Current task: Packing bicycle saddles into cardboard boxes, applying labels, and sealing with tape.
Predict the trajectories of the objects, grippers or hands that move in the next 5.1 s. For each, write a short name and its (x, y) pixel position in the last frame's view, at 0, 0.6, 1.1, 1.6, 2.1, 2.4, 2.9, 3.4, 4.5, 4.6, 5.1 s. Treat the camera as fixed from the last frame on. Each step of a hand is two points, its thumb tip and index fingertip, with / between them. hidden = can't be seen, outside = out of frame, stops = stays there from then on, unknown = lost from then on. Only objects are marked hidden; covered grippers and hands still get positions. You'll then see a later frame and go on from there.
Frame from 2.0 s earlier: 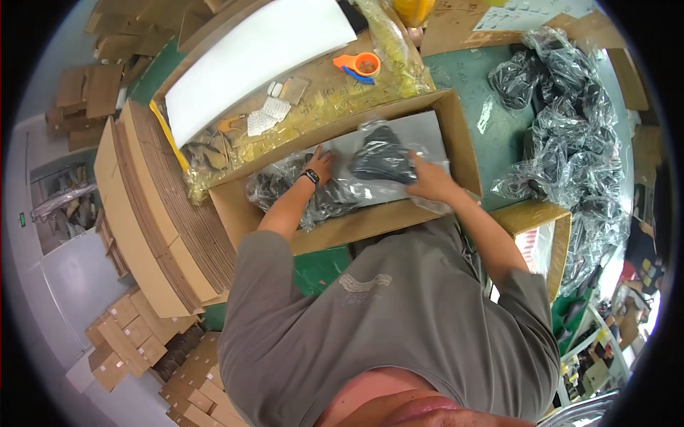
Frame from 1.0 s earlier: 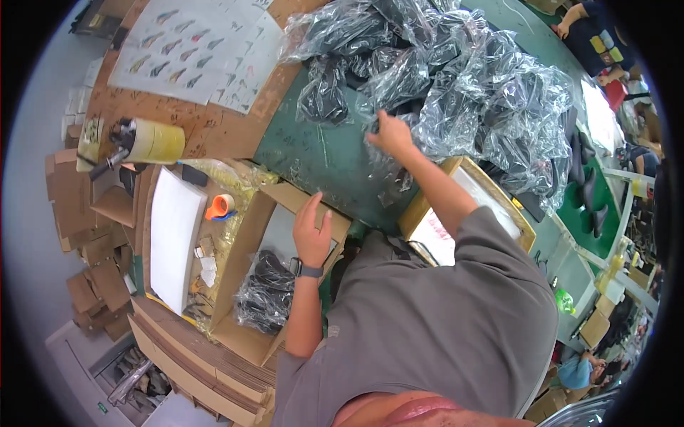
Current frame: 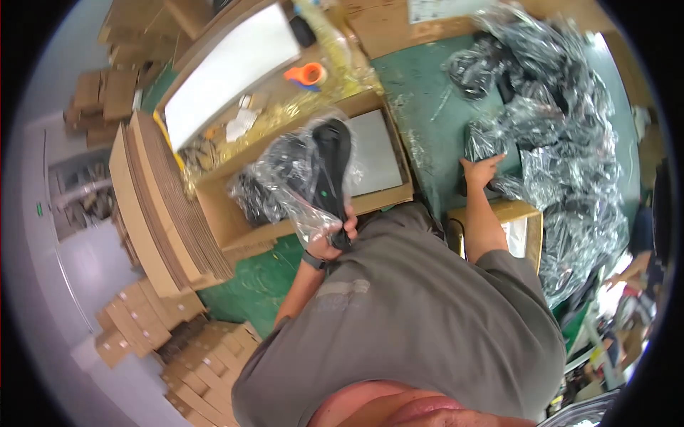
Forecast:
black saddle in plastic bag: (316, 174) (233, 177) (281, 169) (282, 150) (339, 128) (349, 141) (355, 155) (345, 154) (338, 150) (337, 149) (324, 164)
black saddle in plastic bag: (488, 140) (339, 178) (307, 171) stops
black saddle in plastic bag: hidden hidden hidden hidden hidden hidden hidden hidden (328, 148) (306, 162) (299, 152)
left hand: (337, 226)/(343, 199) (257, 206)/(258, 192) (279, 207)/(300, 189) (306, 170)/(286, 158) (349, 173)/(339, 151) (313, 165)/(293, 145) (355, 200)/(361, 199) (332, 208)/(331, 190) (358, 157)/(354, 139) (364, 166)/(360, 140) (341, 184)/(333, 161)
right hand: (465, 157)/(508, 158) (355, 152)/(348, 151) (284, 132)/(287, 129) (298, 155)/(296, 143) (347, 154)/(347, 146) (351, 182)/(351, 161) (367, 167)/(377, 144) (366, 187)/(367, 182) (405, 164)/(402, 148) (381, 161)/(386, 149) (359, 145)/(362, 122)

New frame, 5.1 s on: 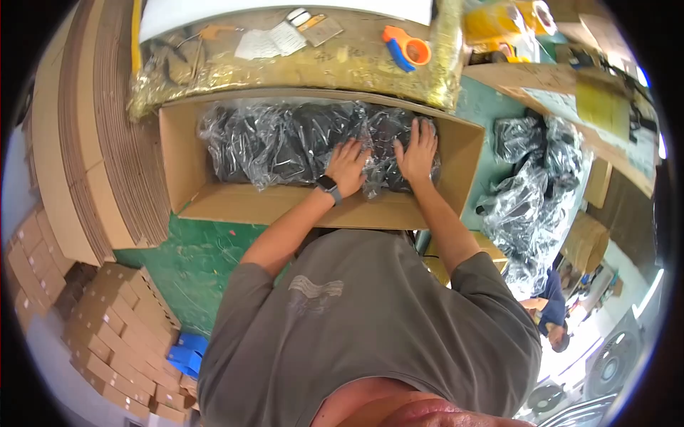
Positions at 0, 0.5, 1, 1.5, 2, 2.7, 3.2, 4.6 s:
black saddle in plastic bag: (399, 149) (350, 139) (350, 139) (350, 139) (350, 139) hidden hidden hidden
long cardboard box: (323, 158) (323, 158) (305, 151) (319, 149) (315, 146) (320, 145) (326, 148) (326, 148)
orange and blue tape dispenser: (406, 49) (406, 49) (406, 49) (406, 49) (406, 49) (403, 51) (339, 114) (321, 208)
left hand: (364, 174)/(368, 146) (353, 156)/(347, 124) (194, 128)/(170, 123) (244, 213)/(242, 167) (252, 150)/(213, 135) (298, 147)/(303, 92) (306, 185)/(312, 134) (339, 157)/(344, 130)
right hand: (397, 141)/(414, 121) (458, 155)/(482, 142) (404, 140)/(439, 139) (396, 227)/(400, 188) (370, 128)/(374, 102) (411, 61)/(415, 50) (327, 97)/(340, 95) (317, 198)/(332, 195)

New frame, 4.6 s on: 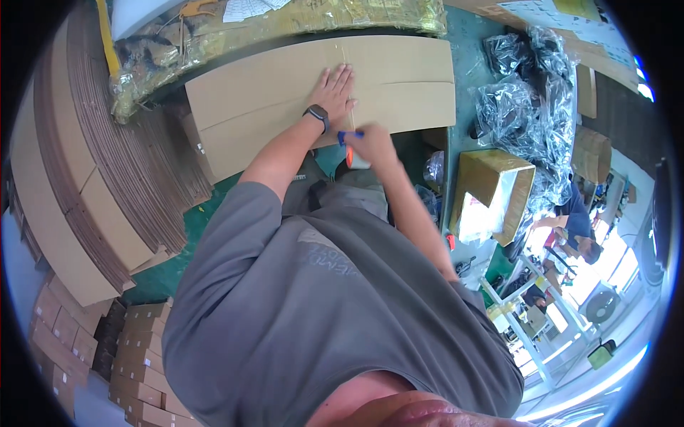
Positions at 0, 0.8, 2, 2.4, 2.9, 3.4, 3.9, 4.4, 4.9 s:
orange and blue tape dispenser: (353, 148) (422, 103) hidden hidden hidden hidden hidden (549, 6) (389, 172)
yellow tape roll: hidden hidden outside outside outside outside hidden (523, 46) (376, 189)
left hand: (353, 99)/(350, 72) (376, 121)/(372, 94) outside outside outside outside unknown
right hand: (346, 139)/(358, 134) (437, 117)/(427, 100) unknown

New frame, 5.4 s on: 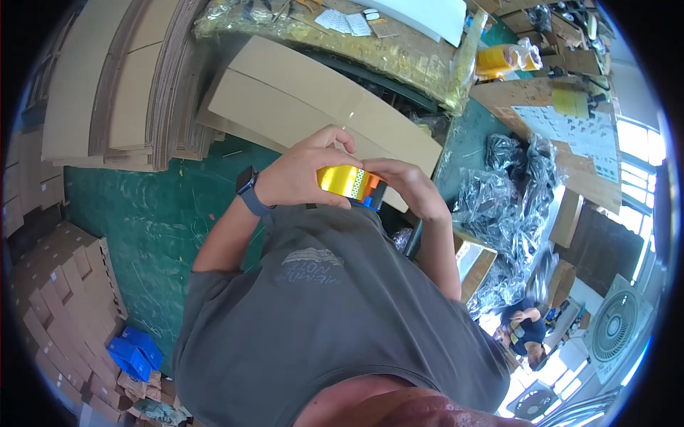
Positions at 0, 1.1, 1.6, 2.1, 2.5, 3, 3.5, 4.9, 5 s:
orange and blue tape dispenser: (363, 188) (367, 215) (357, 130) (326, 99) (321, 90) (337, 97) (284, 91) (407, 181) (412, 187)
yellow tape roll: (342, 181) (348, 202) (333, 122) (322, 87) (324, 83) (334, 87) (284, 91) hidden hidden
left hand: (345, 206)/(356, 167) (361, 230)/(373, 195) (327, 118)/(332, 87) (293, 64)/(297, 59) (295, 67)/(291, 59) (263, 96)/(259, 85) (250, 75)/(253, 77) (312, 102)/(291, 86) (348, 127)/(330, 107)
right hand: (401, 172)/(368, 164) (368, 200)/(351, 198) (343, 167)/(362, 113) (331, 121)/(325, 75) (331, 117)/(320, 65) (336, 127)/(338, 71) (289, 140)/(305, 63) (405, 194)/(403, 178) (413, 199)/(411, 186)

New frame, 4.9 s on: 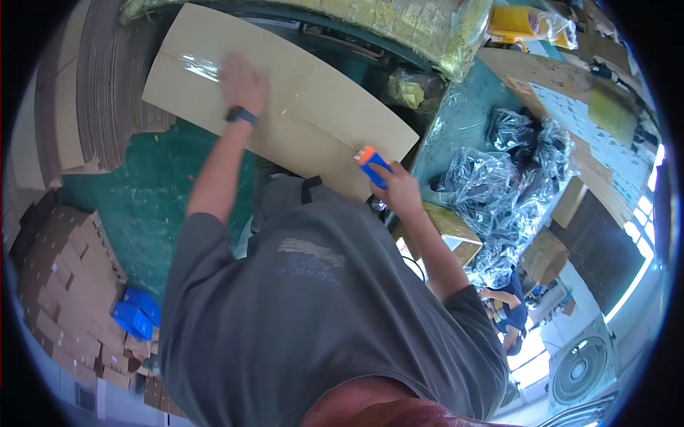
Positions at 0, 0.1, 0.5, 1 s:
orange and blue tape dispenser: (374, 167) (383, 170) (403, 188) (434, 125)
left hand: (260, 68)/(233, 53) (306, 95)/(282, 73) (352, 123)/(330, 98) (349, 123)/(327, 98)
right hand: (370, 182)/(369, 163) (382, 185)/(382, 169) (402, 202)/(402, 189) (428, 132)/(441, 116)

